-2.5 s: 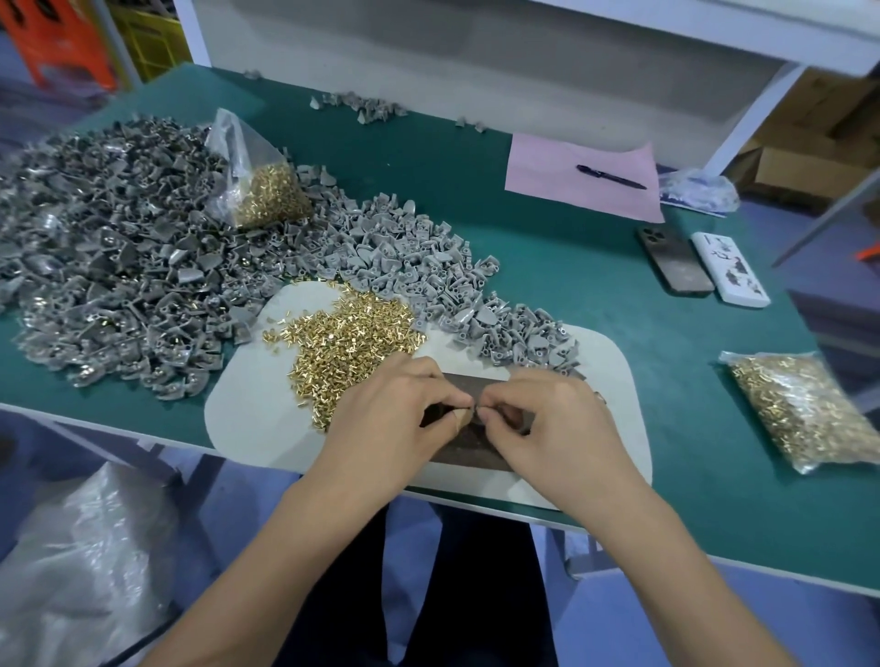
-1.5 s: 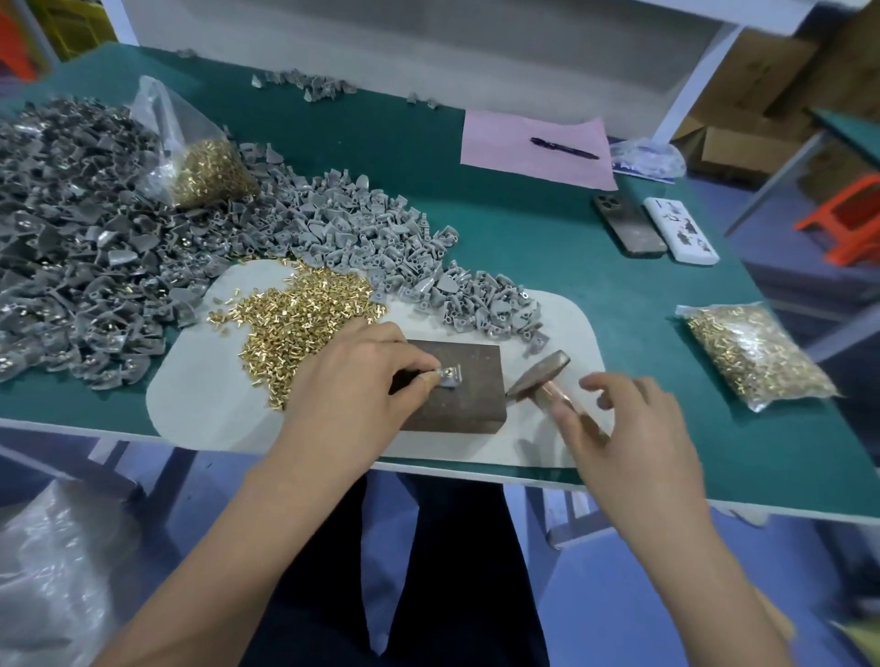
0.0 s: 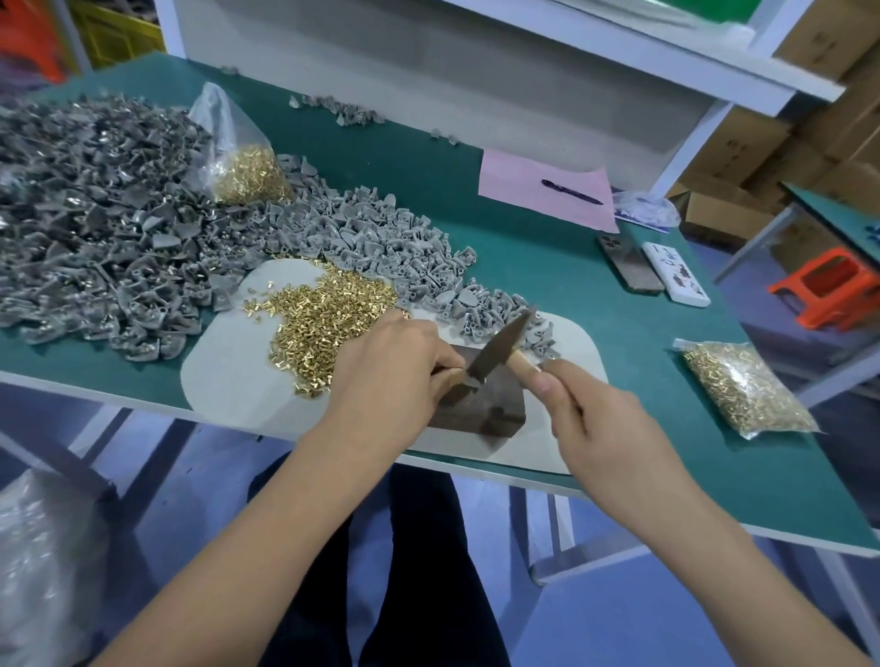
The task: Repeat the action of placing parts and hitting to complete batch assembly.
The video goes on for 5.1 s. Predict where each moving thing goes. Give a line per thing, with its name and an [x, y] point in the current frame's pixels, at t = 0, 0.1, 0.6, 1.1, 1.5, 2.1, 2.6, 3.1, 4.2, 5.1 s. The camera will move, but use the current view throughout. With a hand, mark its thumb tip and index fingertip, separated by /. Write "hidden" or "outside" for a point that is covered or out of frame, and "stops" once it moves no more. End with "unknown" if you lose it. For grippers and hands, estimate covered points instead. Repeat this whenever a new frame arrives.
wooden-handled hammer: [507, 352] [530, 332] [545, 333] [583, 388] [568, 393] stops
small gray plastic part: [469, 380] [473, 377] [473, 377] [473, 377] [464, 374] [208, 343] hidden hidden hidden hidden
left hand: [469, 362]/[467, 354] [471, 361]/[470, 356] [468, 364]/[467, 355] [467, 367]/[464, 355] [449, 375]/[453, 369] [193, 351]/[189, 345] [188, 324]/[180, 331] [200, 331]/[199, 330] [507, 316]/[506, 309] [524, 314]/[523, 307]
right hand: [550, 365]/[542, 396] [565, 356]/[550, 383] [577, 364]/[549, 376] [607, 418]/[599, 409] [511, 385]/[509, 366] [259, 306]/[255, 301] [219, 298]/[232, 287] [270, 306]/[271, 314] [571, 317]/[567, 323] [579, 345]/[580, 349]

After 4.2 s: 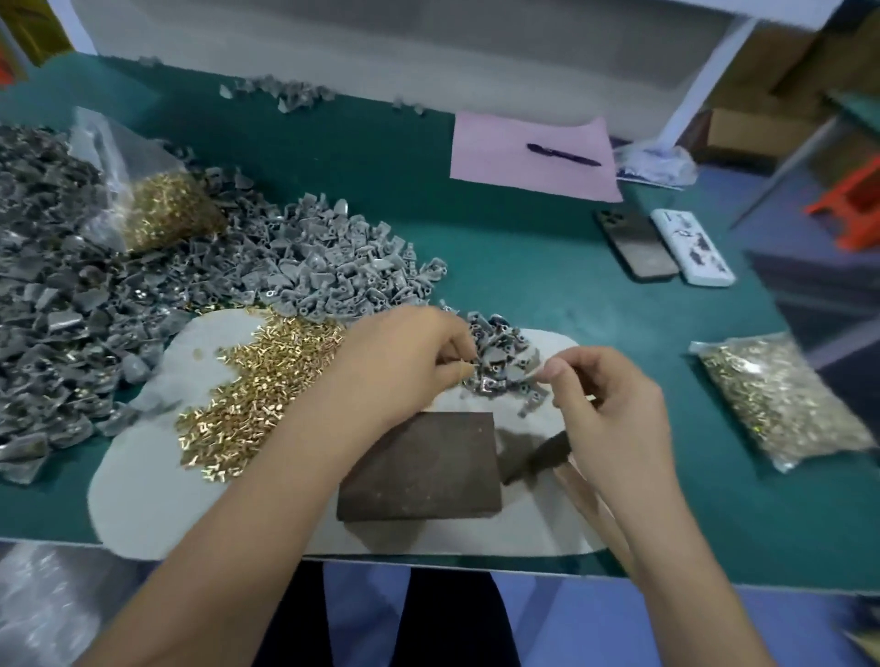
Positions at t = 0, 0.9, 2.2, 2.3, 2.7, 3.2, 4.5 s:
small gray plastic part: hidden [500, 375] [396, 467] stops
left hand: [475, 365]/[473, 353] [490, 371]/[487, 366] [396, 470]/[400, 468] [393, 468]/[398, 463] [386, 472]/[389, 465] [388, 464]/[387, 457] [386, 460]/[384, 454]
right hand: [553, 362]/[547, 371] [562, 404]/[562, 414] [403, 454]/[398, 469] [403, 450]/[407, 469] [404, 457]/[397, 472] [406, 443]/[398, 461] [408, 449]/[401, 454]

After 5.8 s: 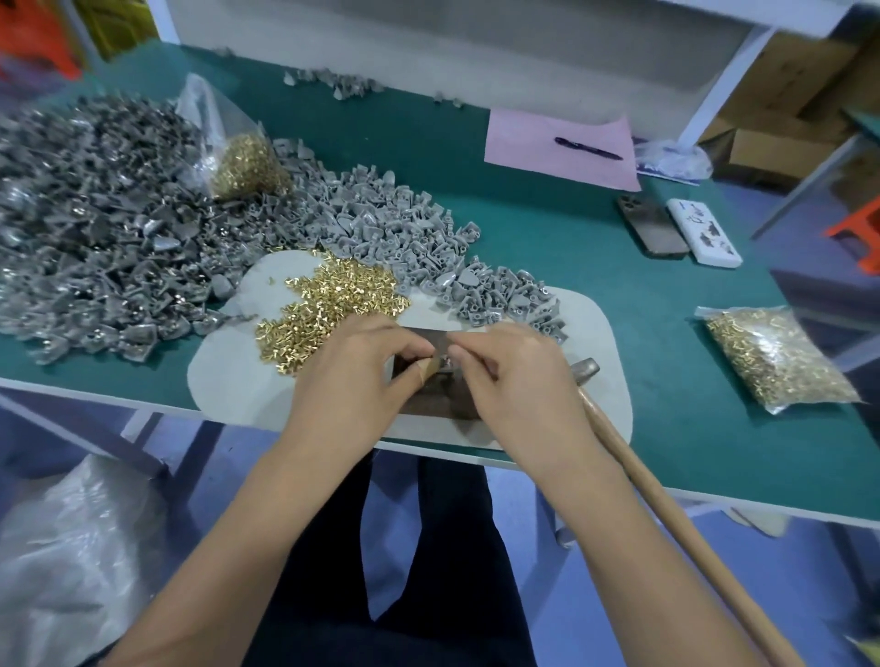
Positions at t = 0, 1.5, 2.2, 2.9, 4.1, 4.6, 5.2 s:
wooden-handled hammer: [582, 375] [515, 334] [506, 345] [521, 331] [507, 331] [507, 335] [588, 382]
small gray plastic part: [445, 362] [463, 369] [460, 372] [459, 372] [455, 368] [453, 368] [477, 361]
left hand: [436, 360]/[435, 354] [455, 362]/[453, 358] [454, 365]/[451, 359] [451, 362]/[452, 354] [449, 357]/[451, 350] [449, 355]/[451, 350] [464, 358]/[457, 363]
right hand: [460, 345]/[449, 349] [538, 356]/[518, 350] [527, 370]/[511, 352] [541, 358]/[524, 335] [532, 361]/[521, 338] [530, 361]/[517, 340] [612, 413]/[600, 399]

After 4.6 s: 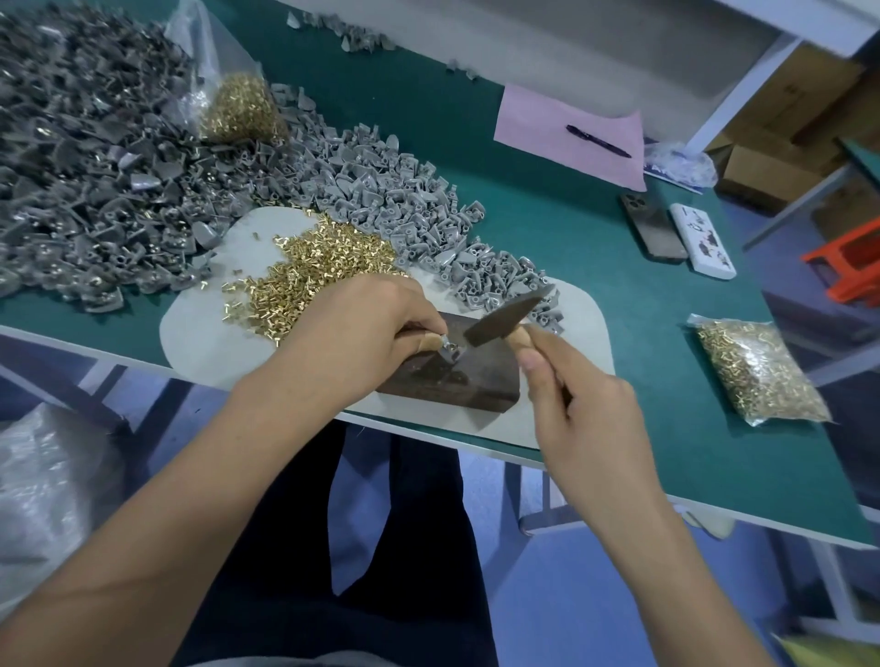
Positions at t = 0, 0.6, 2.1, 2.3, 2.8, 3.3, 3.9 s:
wooden-handled hammer: [512, 322] [581, 378] [551, 376] stops
small gray plastic part: [450, 351] [477, 345] hidden hidden hidden hidden hidden
left hand: [447, 337]/[449, 331] [463, 341]/[455, 346] [141, 302]/[133, 308] [134, 292]/[129, 303] [138, 281]/[132, 291] [229, 271]/[245, 244] [183, 257]/[196, 251]
right hand: [535, 351]/[520, 328] [603, 412]/[592, 396] [180, 256]/[189, 254] [182, 269]/[211, 265] [190, 256]/[214, 265] [272, 289]/[264, 269] [211, 270]/[222, 271]

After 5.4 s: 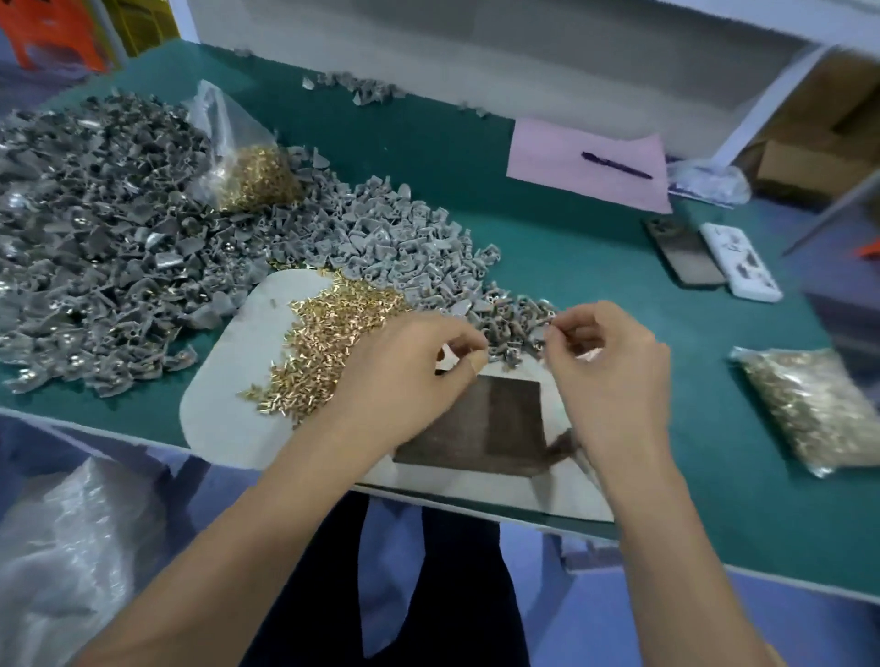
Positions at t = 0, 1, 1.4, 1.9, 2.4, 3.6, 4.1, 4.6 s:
wooden-handled hammer: [564, 447] [564, 447] [564, 447] [564, 447] [564, 447] [586, 440] [551, 398] [538, 399]
small gray plastic part: hidden [504, 396] [467, 423] [465, 423] [465, 423] [497, 429] stops
left hand: [480, 352]/[485, 342] [497, 405]/[503, 393] [459, 426]/[468, 412] [462, 420]/[465, 411] [463, 421]/[469, 410] [490, 421]/[489, 416] [493, 413]/[484, 403] [493, 415]/[485, 404]
right hand: [555, 329]/[555, 329] [557, 388]/[557, 389] [480, 414]/[472, 413] [475, 415]/[467, 419] [478, 416]/[465, 418] [601, 471]/[614, 460] [583, 425]/[572, 431] [573, 423]/[570, 436]

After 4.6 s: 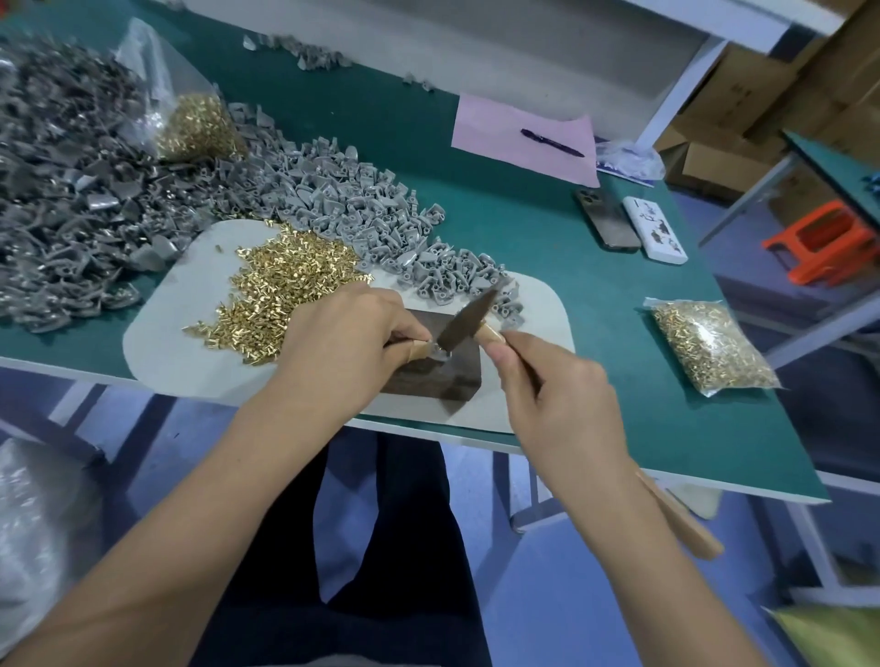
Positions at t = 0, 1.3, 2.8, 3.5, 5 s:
wooden-handled hammer: [476, 323] [522, 349] stops
small gray plastic part: [437, 352] [414, 351] hidden hidden hidden
left hand: [436, 340]/[429, 332] [400, 350]/[403, 346] [132, 292]/[136, 295] [489, 316]/[493, 317] [410, 352]/[410, 339]
right hand: [503, 335]/[503, 353] [427, 340]/[422, 334] [202, 290]/[209, 299] [569, 309]/[563, 307] [437, 349]/[432, 342]

